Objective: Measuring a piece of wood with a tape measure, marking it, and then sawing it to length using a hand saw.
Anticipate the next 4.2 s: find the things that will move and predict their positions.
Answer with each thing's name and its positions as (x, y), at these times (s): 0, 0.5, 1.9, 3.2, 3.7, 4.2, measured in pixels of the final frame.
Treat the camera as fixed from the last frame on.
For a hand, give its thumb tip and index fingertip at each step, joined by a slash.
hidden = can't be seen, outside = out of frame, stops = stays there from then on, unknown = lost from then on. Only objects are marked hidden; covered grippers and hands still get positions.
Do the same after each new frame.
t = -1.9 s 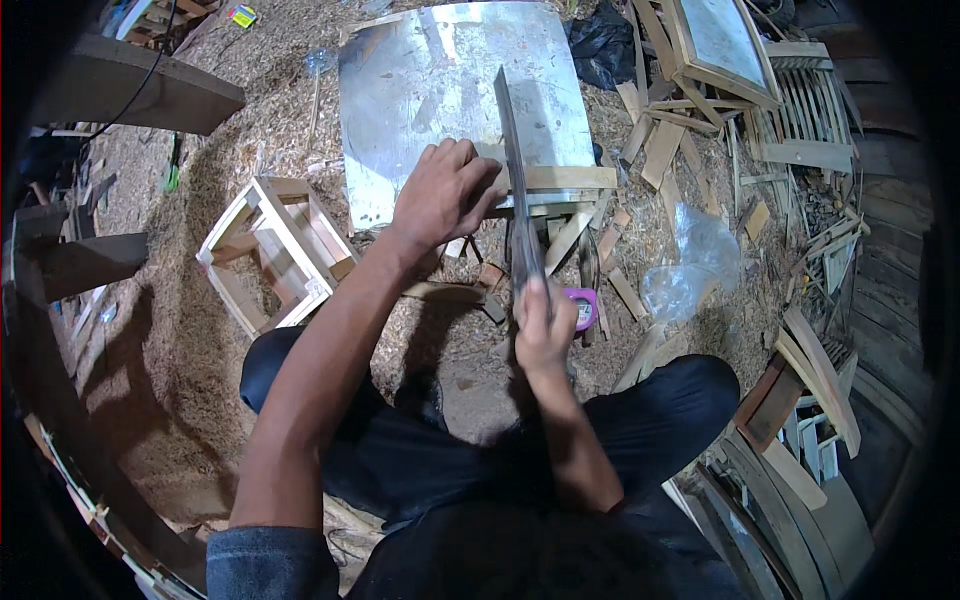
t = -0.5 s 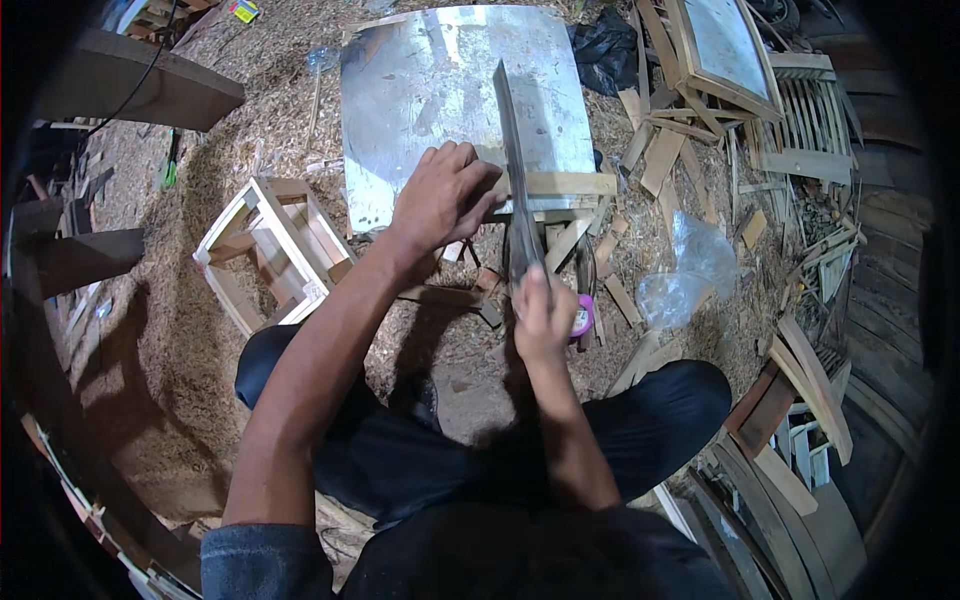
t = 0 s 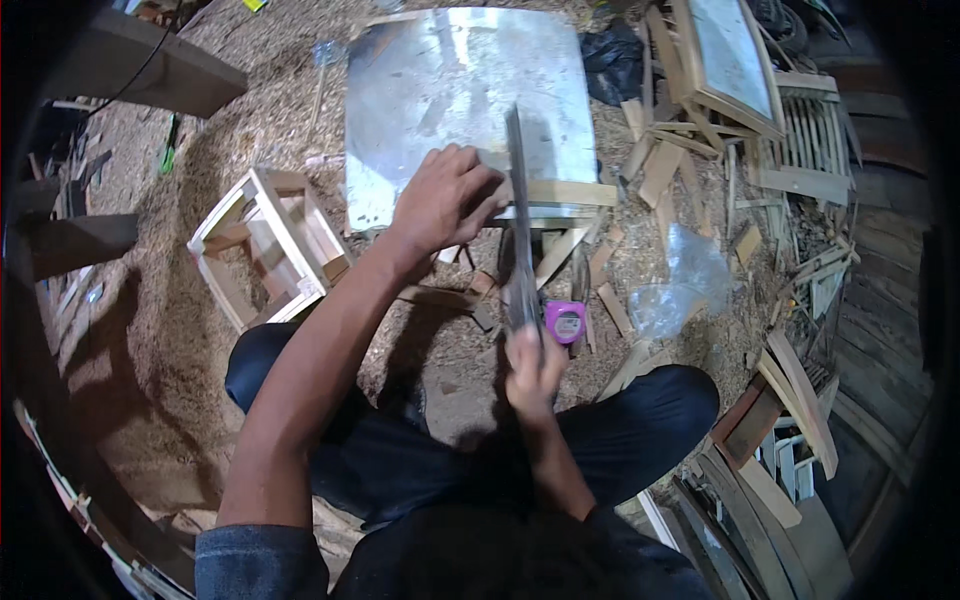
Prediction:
hand saw: (522, 240) (529, 266) (584, 224) (591, 201) (586, 188) (587, 230)
short pale wooden strip: (540, 192) (541, 190) (533, 185) (595, 167) (586, 171) (595, 172)
left hand: (494, 203)/(493, 179) (498, 203)/(499, 178) (489, 201)/(493, 171) (559, 139)/(547, 143) (567, 134)/(548, 139) (572, 137)/(556, 140)
right hand: (527, 332)/(514, 347) (538, 349)/(522, 366) (571, 327)/(557, 345) (595, 277)/(579, 297) (596, 265)/(576, 289) (593, 310)/(574, 325)

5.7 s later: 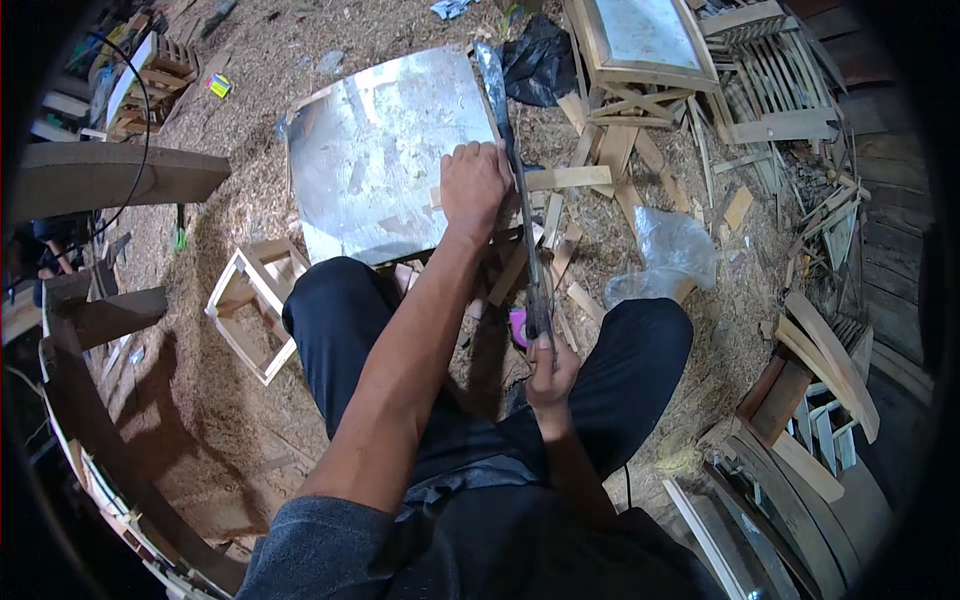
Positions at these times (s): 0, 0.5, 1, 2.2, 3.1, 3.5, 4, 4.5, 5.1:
hand saw: (531, 252) (538, 238) (496, 263) (461, 235) (474, 227) (467, 224) (483, 273) (482, 266) (476, 275)
short pale wooden strip: (528, 181) (528, 167) (492, 194) (474, 202) (478, 210) (476, 212) (482, 212) (474, 193) (478, 215)
left hand: (502, 145)/(490, 160) (496, 141)/(486, 152) (462, 209)/(455, 186) (446, 220)/(439, 201) (446, 228)/(443, 206) (446, 229)/(441, 210) (446, 229)/(441, 208) (443, 218)/(435, 199) (442, 231)/(436, 210)
right hand: (545, 336)/(535, 360) (555, 323)/(542, 342) (518, 342)/(511, 360) (485, 297)/(482, 321) (497, 310)/(493, 338) (494, 312)/(491, 338) (497, 349)/(497, 373) (499, 354)/(495, 371) (490, 349)/(484, 368)

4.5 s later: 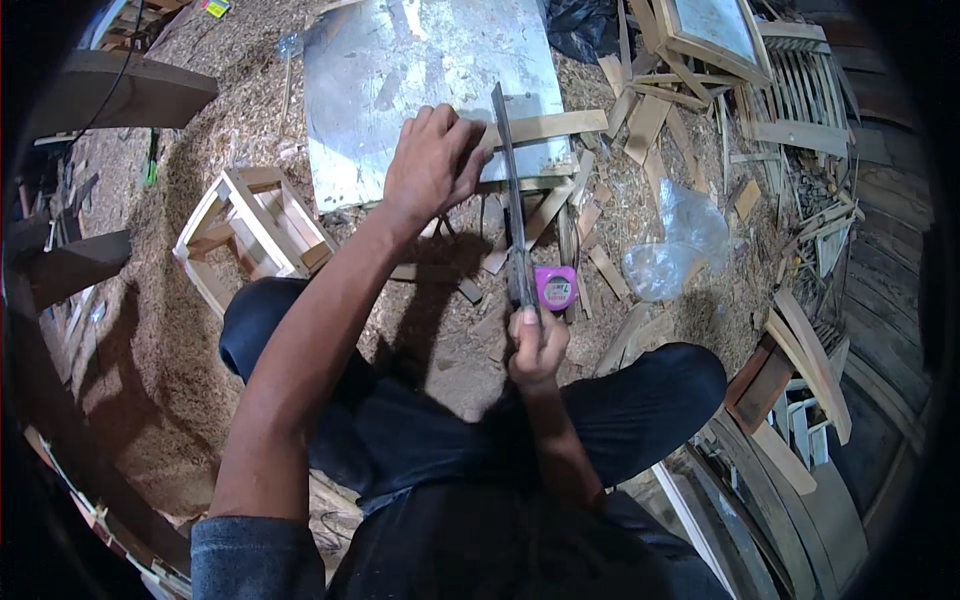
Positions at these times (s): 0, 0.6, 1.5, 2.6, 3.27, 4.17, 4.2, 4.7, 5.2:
hand saw: (516, 213) (513, 221) (508, 183) (515, 208) (521, 178) (513, 195) (514, 197) (593, 188) (573, 201)
short pale wooden strip: (523, 129) (524, 154) (521, 152) (523, 146) (530, 141) (518, 132) (520, 135) (517, 137) (494, 146)
left hand: (483, 151)/(475, 129) (480, 166)/(475, 142) (486, 167)/(486, 144) (481, 157)/(476, 135) (485, 156)/(479, 133) (477, 114)/(462, 121) (477, 112)/(462, 120) (478, 108)/(463, 117) (457, 168)/(458, 146)
right hand: (529, 313)/(519, 332) (525, 307)/(512, 328) (524, 285)/(512, 309) (537, 301)/(528, 330) (530, 265)/(520, 286) (530, 299)/(522, 322) (533, 299)/(525, 323) (568, 321)/(548, 337) (561, 305)/(543, 330)

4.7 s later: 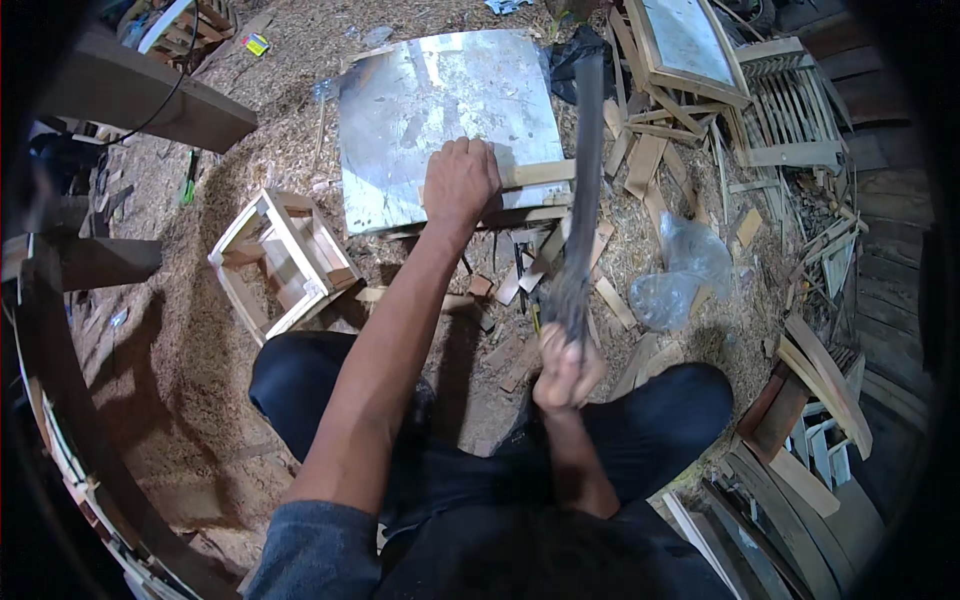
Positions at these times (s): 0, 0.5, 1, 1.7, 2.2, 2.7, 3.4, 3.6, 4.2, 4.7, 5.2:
hand saw: (585, 210) (566, 219) (490, 198) (480, 198) (478, 213) (474, 227) (473, 209) (474, 205) (492, 218) (497, 238) (496, 238)
short pale wooden strip: (522, 175) (500, 181) (486, 174) (493, 181) (491, 179) (492, 184) (486, 176) (489, 177) (509, 202) (505, 192) (503, 196)
left hand: (487, 150)/(474, 158) (469, 200)/(470, 182) (461, 192)/(457, 169) (458, 196)/(454, 172) (460, 198)/(457, 174) (454, 200)/(452, 175) (456, 179)/(448, 168) (452, 149)/(441, 166) (466, 166)/(457, 183) (460, 155)/(454, 174) (463, 159)/(457, 177)
right hand: (568, 330)/(551, 350) (561, 316)/(545, 342) (505, 285)/(494, 298) (500, 267)/(490, 291) (499, 287)/(490, 312) (490, 297)/(480, 320) (502, 278)/(488, 303) (500, 271)/(483, 294) (513, 286)/(504, 326) (515, 309)/(505, 344) (515, 302)/(506, 339)

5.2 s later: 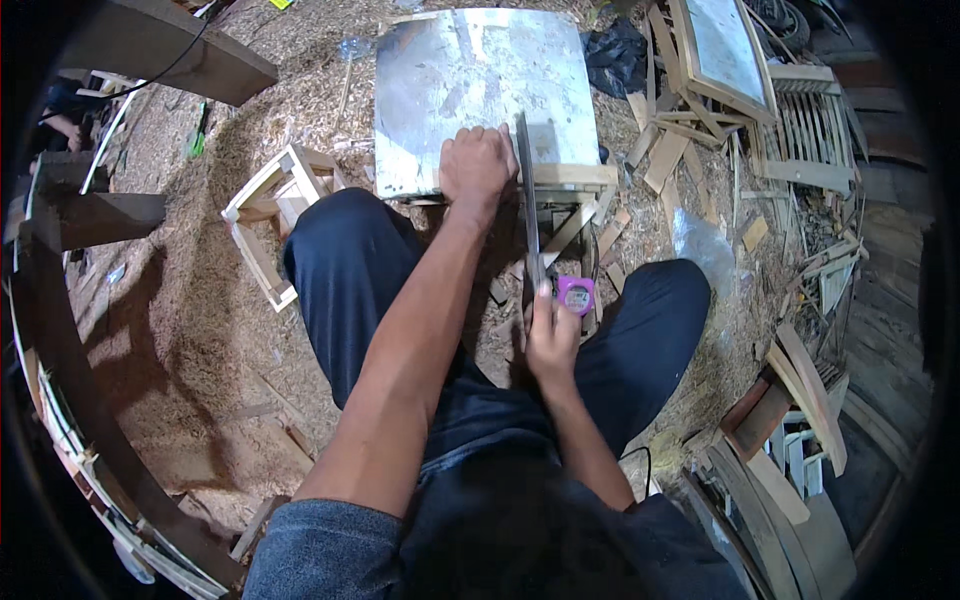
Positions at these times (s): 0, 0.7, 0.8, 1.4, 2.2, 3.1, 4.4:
hand saw: (531, 214) (534, 181) (531, 203) (534, 210) (530, 230) (532, 198) (530, 216)
right hand: (543, 279)/(529, 314) (545, 248)/(532, 284) (541, 274)/(530, 307) (547, 287)/(535, 320) (546, 296)/(535, 325) (544, 266)/(529, 298) (546, 281)/(528, 318)

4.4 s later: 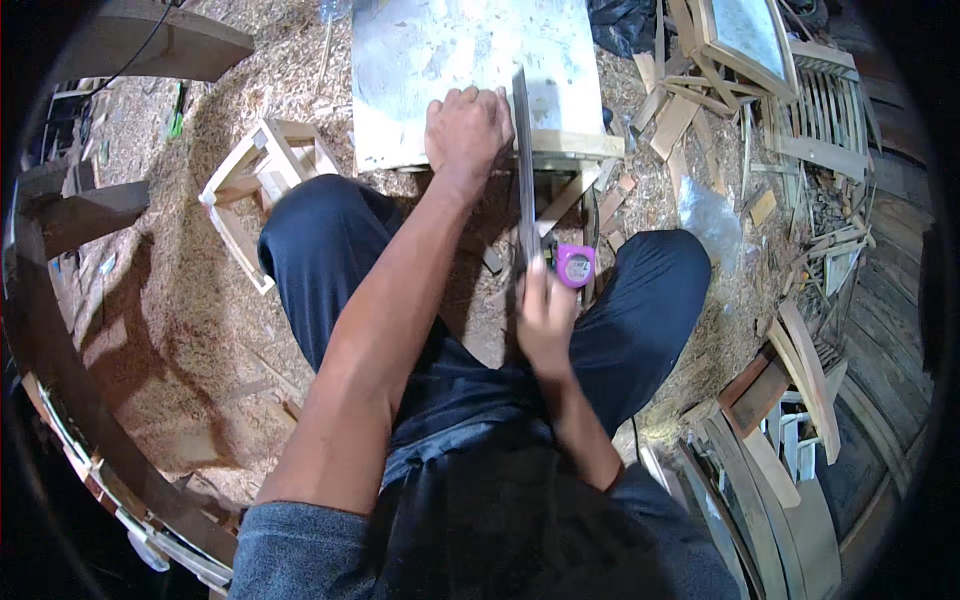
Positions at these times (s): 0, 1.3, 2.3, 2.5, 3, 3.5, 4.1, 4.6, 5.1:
hand saw: (526, 183) (542, 157) (540, 145) (541, 177) (542, 185) (534, 177) (541, 148) (540, 144) (541, 127)
short pale wooden strip: (537, 141) (551, 152) (551, 152) (552, 151) (548, 146) (546, 147) (552, 172) (553, 165) (555, 145)
left hand: (502, 95)/(490, 114) (515, 99)/(503, 119) (514, 102)/(503, 121) (518, 104)/(505, 121) (516, 97)/(500, 112) (515, 100)/(499, 116) (519, 119)/(506, 132) (519, 110)/(506, 125) (516, 99)/(504, 115)
right hand: (543, 255)/(523, 293) (550, 236)/(531, 269) (547, 235)/(528, 270) (548, 249)/(532, 281) (552, 266)/(533, 305) (547, 254)/(527, 287) (544, 217)/(524, 256) (541, 214)/(528, 242) (551, 192)/(535, 227)

